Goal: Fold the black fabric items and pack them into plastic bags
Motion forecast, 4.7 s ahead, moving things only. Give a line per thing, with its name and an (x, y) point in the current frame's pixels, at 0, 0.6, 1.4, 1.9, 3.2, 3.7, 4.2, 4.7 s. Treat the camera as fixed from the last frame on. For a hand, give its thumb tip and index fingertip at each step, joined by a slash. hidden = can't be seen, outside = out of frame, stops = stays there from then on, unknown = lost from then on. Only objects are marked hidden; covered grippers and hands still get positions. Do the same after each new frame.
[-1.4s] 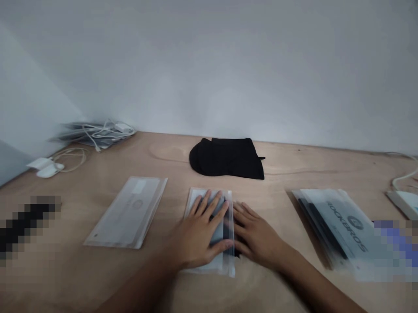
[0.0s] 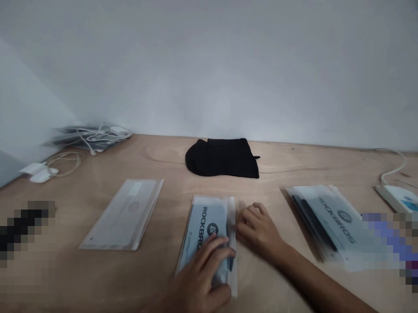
translucent ROCKBROS plastic bag: (209, 243) (219, 242) (350, 216) (335, 221) (344, 216) stops
black fabric balaclava with loop: (223, 158) (223, 158) (223, 158) (223, 158) (222, 158) (220, 227) stops
left hand: (217, 287)/(234, 256) (240, 246)/(234, 211) unknown
right hand: (237, 225)/(237, 231) (243, 216)/(245, 222) (353, 186)/(346, 191) (312, 206)/(305, 189) (257, 185)/(249, 181) (298, 269)/(280, 272) (270, 207)/(259, 205) (246, 224)/(240, 204)

